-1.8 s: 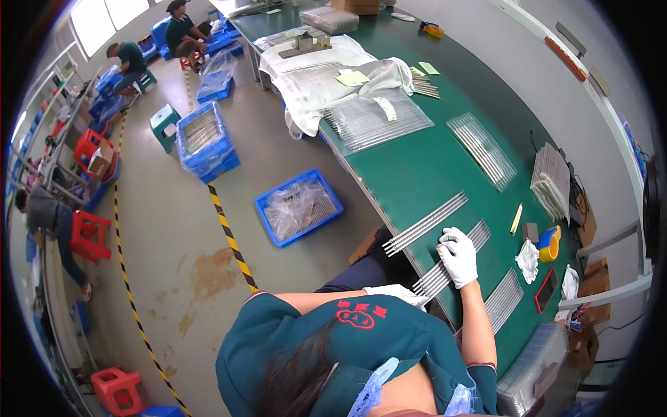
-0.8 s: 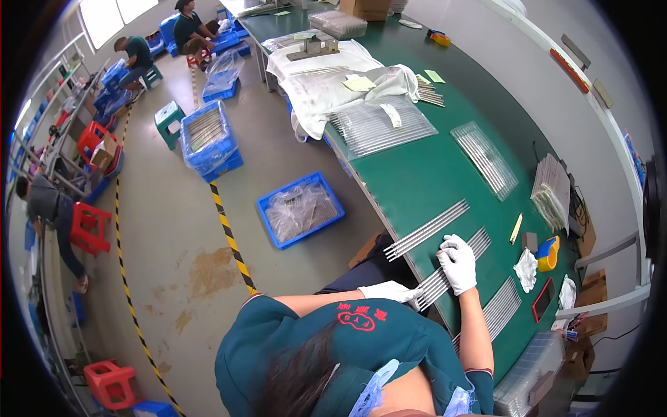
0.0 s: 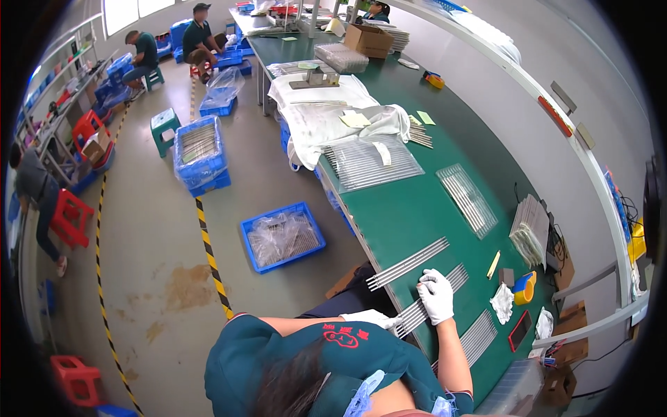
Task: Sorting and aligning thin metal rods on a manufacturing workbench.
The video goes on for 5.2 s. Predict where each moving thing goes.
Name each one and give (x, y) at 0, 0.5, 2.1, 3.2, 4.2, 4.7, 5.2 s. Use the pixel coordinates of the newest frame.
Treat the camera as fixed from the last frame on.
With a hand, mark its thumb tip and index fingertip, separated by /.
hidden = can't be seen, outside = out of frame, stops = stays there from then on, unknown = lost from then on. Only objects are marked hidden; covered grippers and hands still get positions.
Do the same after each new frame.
left hand: (387, 329)/(399, 320) (401, 319)/(393, 341) unknown

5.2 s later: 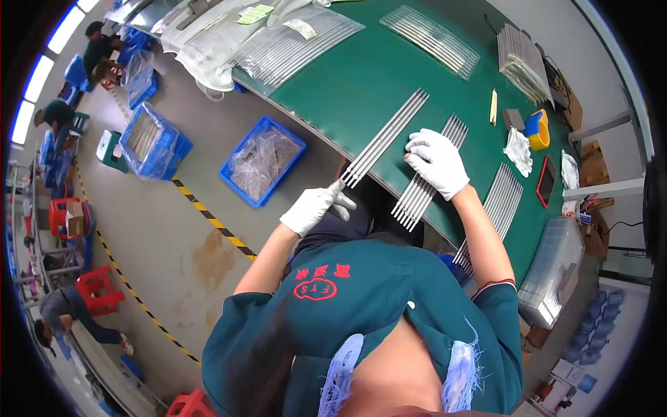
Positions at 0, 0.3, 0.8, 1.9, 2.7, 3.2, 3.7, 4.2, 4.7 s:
left hand: (338, 177)/(347, 209) (335, 167)/(347, 205) (325, 164)/(343, 193) (323, 163)/(340, 191) (328, 164)/(344, 188) (348, 181)/(348, 187) (338, 173)/(342, 177) (334, 161)/(329, 170) (369, 155)/(370, 152)
right hand: (407, 159)/(411, 156) (372, 157)/(370, 121) (349, 145)/(346, 117) (366, 160)/(362, 130) (364, 158)/(359, 128) (366, 167)/(362, 143) (357, 182)/(356, 167) (356, 167)/(350, 152) (399, 119)/(390, 107)

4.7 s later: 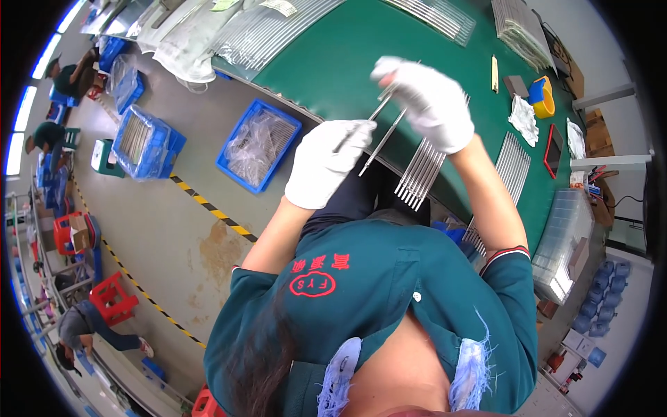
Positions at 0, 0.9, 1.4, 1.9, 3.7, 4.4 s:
bunch of thin metal rods: (432, 151) (430, 151) (429, 151) (419, 143) (456, 171) (471, 169)
small bunch of thin metal rods: (384, 115) (405, 122) (405, 136) (395, 126) (450, 161) (462, 163)
left hand: (364, 132)/(366, 128) (398, 161)/(408, 142) (367, 153)/(372, 154) (361, 176)/(369, 195) (437, 245)/(456, 210) (463, 228)/(476, 196)
right hand: (395, 90)/(382, 78) (456, 74)/(457, 70) (408, 132)/(403, 101) (381, 114)/(377, 86) (479, 205)/(492, 177) (468, 158)/(478, 125)

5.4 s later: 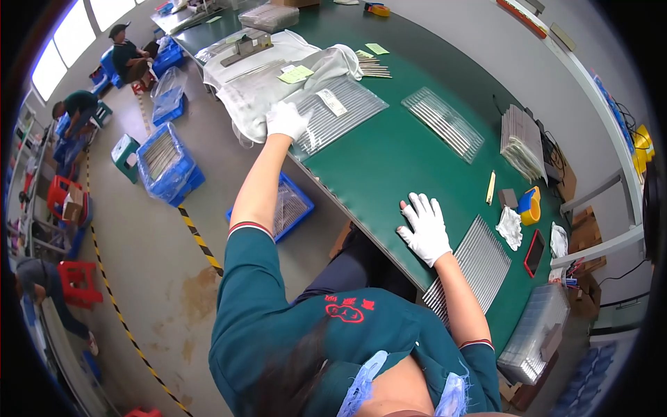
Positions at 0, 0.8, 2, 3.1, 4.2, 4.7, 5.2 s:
large bunch of thin metal rods: hidden hidden (291, 152) (399, 218) (403, 223) (396, 219) (393, 216)
left hand: (315, 112)/(292, 109) (304, 119)/(301, 111) (268, 190)/(270, 186) (354, 243)/(360, 221) (378, 291)/(399, 259) (315, 229)/(329, 255) (331, 238)/(348, 263)
right hand: (399, 228)/(405, 202) (396, 227)/(402, 204) (394, 224)/(400, 200) (380, 215)/(381, 207) (442, 163)/(431, 155) (370, 219)/(369, 190) (362, 210)/(362, 183)

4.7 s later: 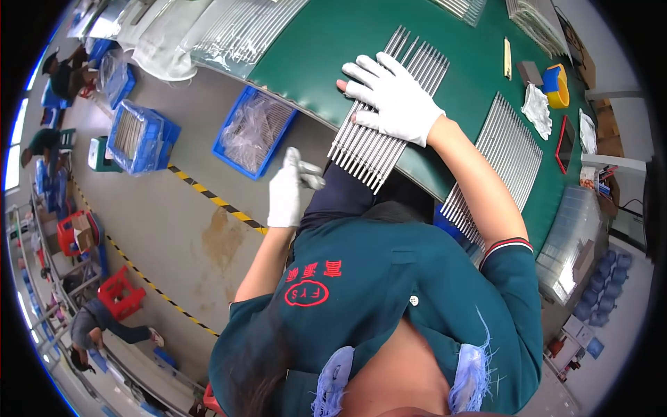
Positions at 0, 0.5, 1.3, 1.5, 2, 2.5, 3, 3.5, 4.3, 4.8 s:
left hand: (288, 148)/(316, 171) (311, 152)/(343, 173) (324, 156)/(359, 181) (321, 155)/(362, 178) (335, 157)/(372, 179) (338, 159)/(376, 182) (334, 160)/(373, 181) (318, 151)/(365, 169) (327, 154)/(367, 171) (329, 155)/(360, 170)
right hand: (354, 115)/(342, 79) (340, 107)/(330, 73) (344, 100)/(337, 60) (362, 133)/(355, 83) (394, 159)/(387, 112) (393, 156)/(388, 109) (394, 161)/(389, 109) (377, 148)/(373, 99) (380, 151)/(373, 100) (374, 142)/(371, 94)

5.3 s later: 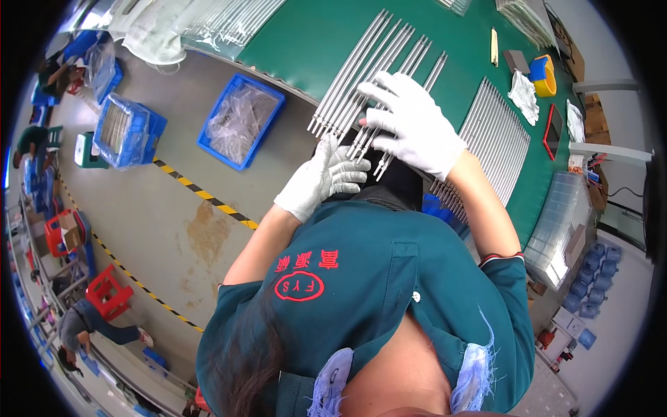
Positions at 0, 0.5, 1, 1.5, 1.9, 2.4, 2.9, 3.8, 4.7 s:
large bunch of thin metal rods: (375, 91) (374, 84) (389, 92) (383, 93) (378, 93) (376, 93) (379, 94) (392, 99) hidden
left hand: (322, 130)/(355, 151) (313, 125)/(358, 145) (339, 142)/(367, 144) (314, 136)/(357, 146) (290, 129)/(343, 138) (294, 129)/(344, 135) (278, 143)/(341, 140) (298, 133)/(350, 140) (265, 120)/(322, 122)
right hand: (376, 141)/(368, 119) (469, 67)/(464, 54) (448, 42)/(439, 41) (408, 57)/(429, 27) (345, 110)/(341, 59) (363, 122)/(349, 82) (439, 42)/(430, 27) (417, 40)/(434, 35) unknown

